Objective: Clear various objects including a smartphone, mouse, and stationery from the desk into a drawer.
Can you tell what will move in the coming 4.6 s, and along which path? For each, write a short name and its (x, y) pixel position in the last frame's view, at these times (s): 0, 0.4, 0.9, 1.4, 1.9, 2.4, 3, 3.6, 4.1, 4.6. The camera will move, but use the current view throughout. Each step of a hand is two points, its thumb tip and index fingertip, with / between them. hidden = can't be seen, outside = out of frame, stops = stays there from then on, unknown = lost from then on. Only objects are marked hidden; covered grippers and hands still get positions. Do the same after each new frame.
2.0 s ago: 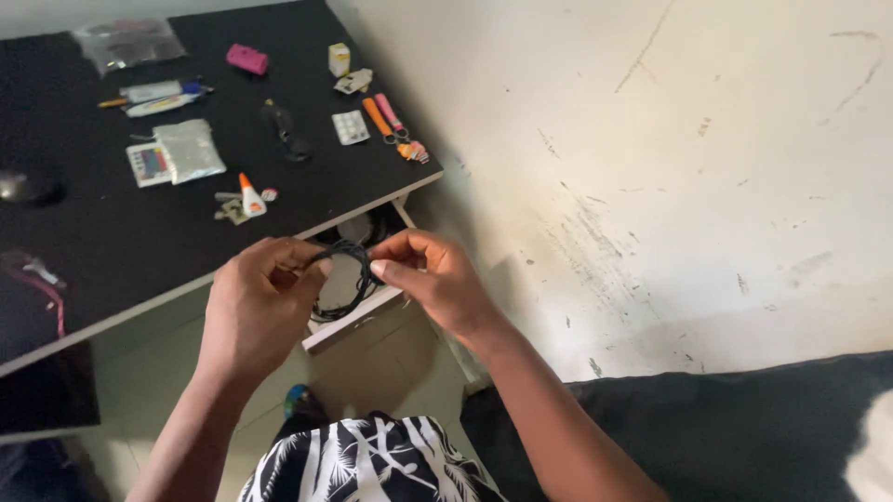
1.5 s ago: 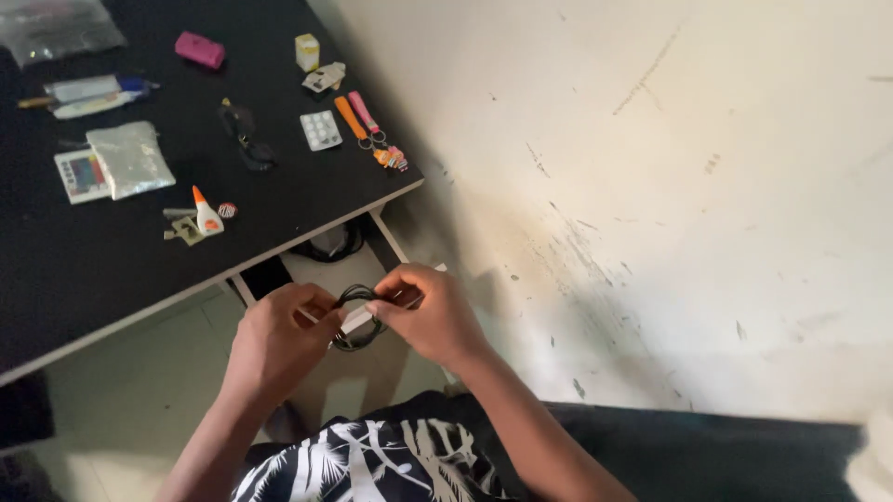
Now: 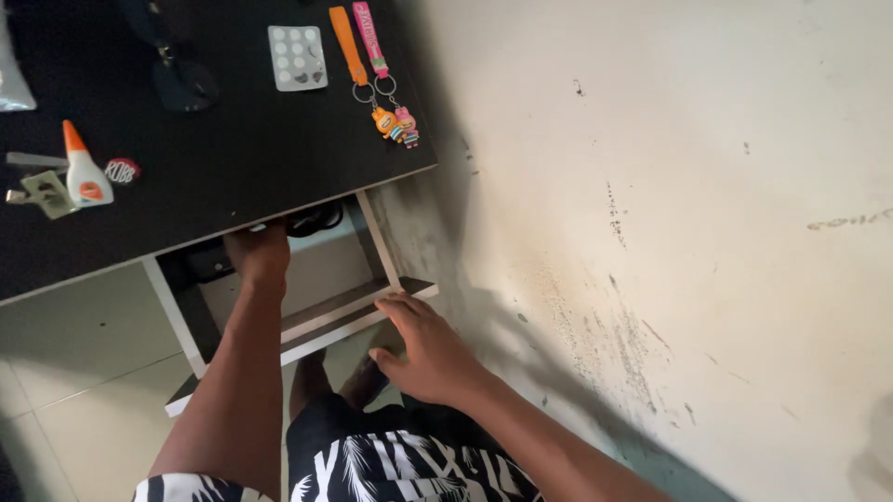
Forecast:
left hand: (272, 211)/(263, 222) (279, 217)/(242, 211) (293, 214)/(295, 226) (274, 230)/(264, 222) (283, 219)/(265, 210) (299, 220)/(266, 210) (354, 214)/(321, 184) (346, 241)/(310, 203) (313, 353)/(306, 333) (305, 383)/(306, 363)
right hand: (378, 351)/(379, 302) (376, 344)/(376, 298) (379, 347)/(375, 301) (382, 347)/(379, 301) (383, 340)/(381, 298) (383, 343)/(381, 301) (388, 349)/(383, 306) (380, 351)/(377, 308) (373, 334)/(379, 308) (378, 346)/(389, 340)

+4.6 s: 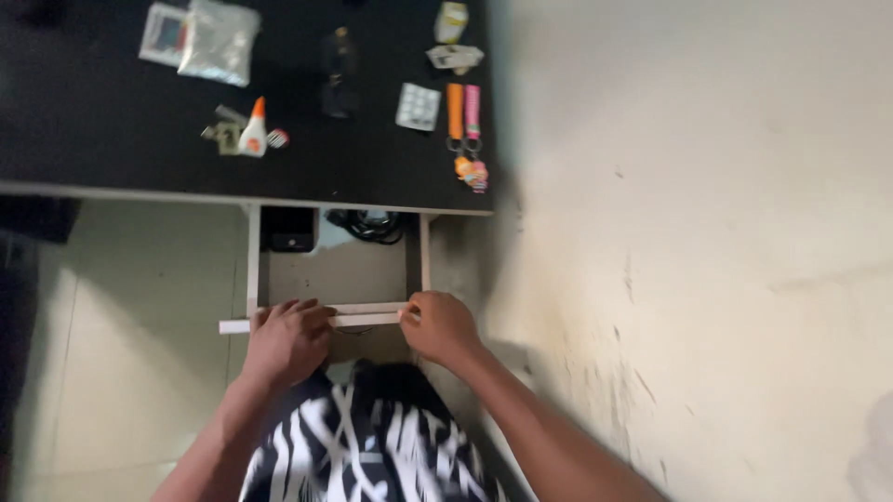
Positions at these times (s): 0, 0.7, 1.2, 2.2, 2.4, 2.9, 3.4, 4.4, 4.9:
thin coiled black cable: (363, 223) (345, 208) (349, 211) (346, 215) (347, 222) (360, 226) (360, 226) hidden hidden
thick black power cord: (377, 227) (356, 205) (354, 207) (352, 212) (352, 218) (369, 217) stops
left hand: (334, 327)/(336, 316) (332, 312)/(332, 309) (333, 329)/(334, 324) (330, 327)/(331, 323) (332, 329)/(334, 324) (346, 331)/(341, 327) (319, 376)/(305, 323) outside outside
right hand: (401, 317)/(409, 319) (335, 220)/(356, 198) (345, 224)/(359, 204) (337, 243)/(351, 210) (342, 255)/(355, 216) (359, 323)/(366, 312) (338, 315)/(350, 321) outside outside

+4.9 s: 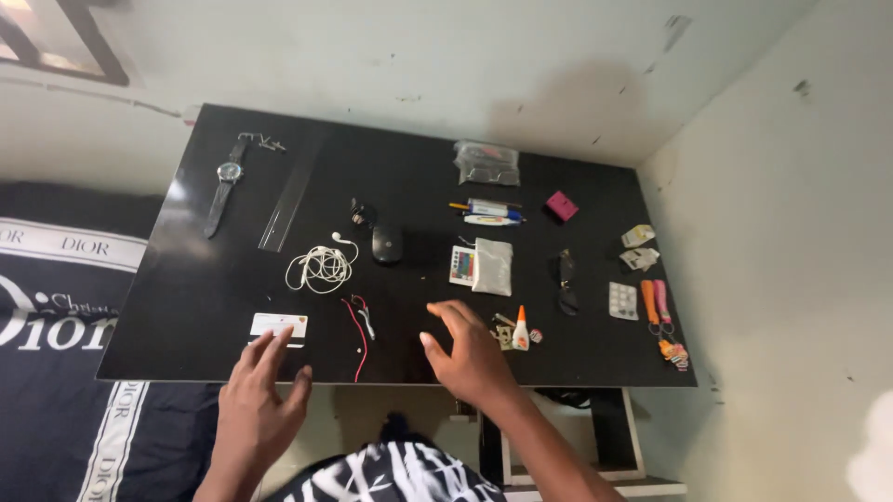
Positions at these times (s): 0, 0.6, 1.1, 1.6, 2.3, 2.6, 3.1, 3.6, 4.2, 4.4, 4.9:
small black bundled cord with metal tip: (361, 213) (361, 213) (361, 213) (361, 213) (361, 213) (361, 213) (361, 213) (361, 213) (354, 217) (361, 204) (341, 235)
left hand: (308, 375)/(292, 328) (270, 283)/(234, 250) (252, 276)/(221, 237) (245, 276)/(225, 243) (379, 326)/(371, 287) (417, 309)/(409, 272) (323, 294)/(313, 257) (235, 261)/(238, 236) (254, 238)/(256, 207) (245, 231)/(250, 207) (317, 169)/(335, 180)
right hand: (428, 337)/(429, 309) (389, 333)/(401, 309) (357, 314)/(378, 294) (361, 321)/(381, 298) (534, 343)/(550, 318) (548, 348)/(560, 327) (394, 264)/(414, 242) (367, 245)/(400, 237) (334, 211)/(349, 190) (350, 180)/(362, 183) (313, 202)/(337, 174)

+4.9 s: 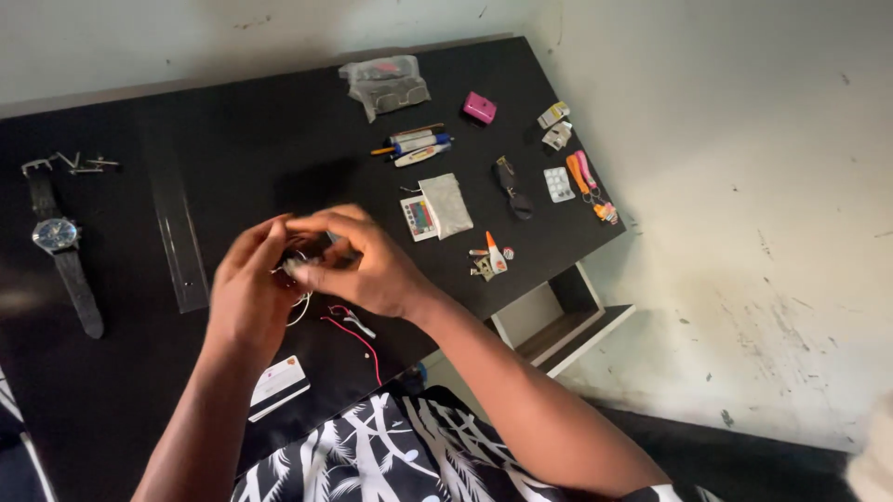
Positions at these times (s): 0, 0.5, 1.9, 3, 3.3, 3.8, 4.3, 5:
black wireless mouse: hidden (337, 230) (589, 335) (526, 268) (540, 283) (603, 356) (601, 326) (537, 323)
small black bundled cord with metal tip: (300, 259) (233, 323) (439, 340) (319, 215) stops
left hand: (274, 223)/(289, 217) (218, 296)/(213, 284) (523, 369)/(499, 331) (382, 235)/(328, 194) (431, 294)/(419, 295) (593, 355)/(584, 342) (608, 318)/(595, 310) (542, 317)/(526, 319)
right hand: (298, 266)/(300, 216) (326, 253)/(352, 228) (629, 335)/(588, 356) (552, 259)/(525, 283) (569, 286)/(543, 290) (631, 385)/(642, 337) (680, 337)/(682, 315) (638, 357)/(617, 330)

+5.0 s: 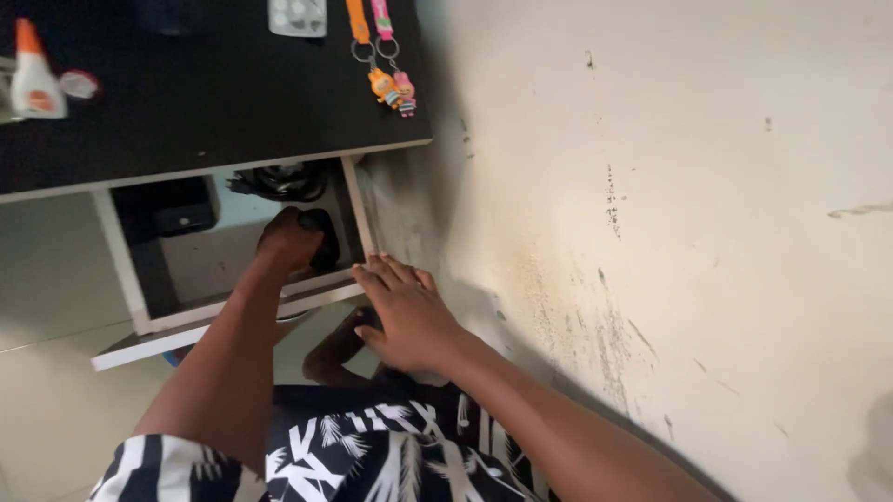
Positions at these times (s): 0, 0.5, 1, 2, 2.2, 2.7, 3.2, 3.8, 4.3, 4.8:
left hand: (324, 230)/(307, 229) (312, 234)/(310, 238) (281, 214)/(267, 209) (270, 254)/(257, 227) (247, 338)/(241, 291) (60, 428)/(75, 364) outside outside outside outside
right hand: (358, 330)/(355, 272) (361, 323)/(359, 271) (353, 322)/(355, 269) (343, 331)/(346, 271) (331, 330)/(343, 274) (314, 328)/(341, 293) (39, 321)/(64, 267) outside outside outside

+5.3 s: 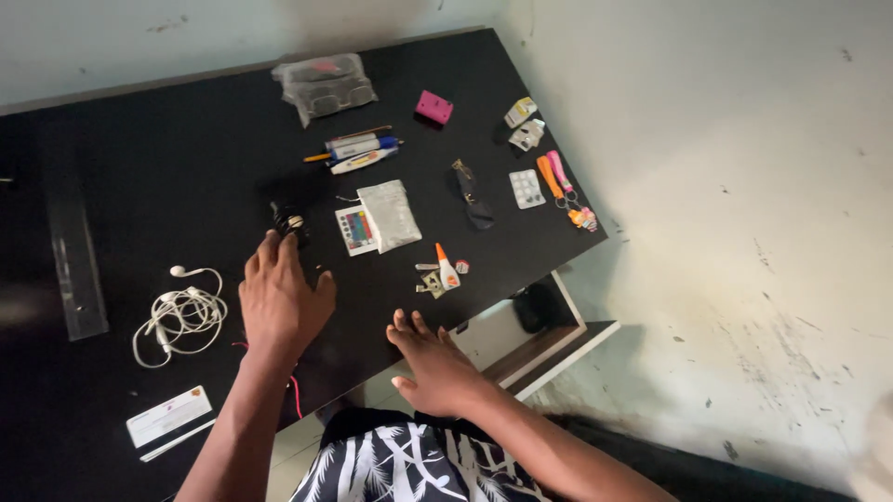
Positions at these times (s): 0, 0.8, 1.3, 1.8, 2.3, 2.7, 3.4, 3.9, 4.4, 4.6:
white marker with blue cap: (363, 146) (363, 146) (363, 146) (363, 146) (363, 146) (363, 146) (376, 141) (426, 197) (402, 243) (361, 265)
right hand: (395, 379)/(389, 326) (470, 327)/(458, 293) (629, 252)/(622, 241) (675, 179)/(672, 172) (598, 217)/(592, 205) (521, 242)/(517, 236) (501, 262)/(498, 257) (486, 205)/(487, 180) (459, 290)/(454, 289) (466, 300)/(458, 297)

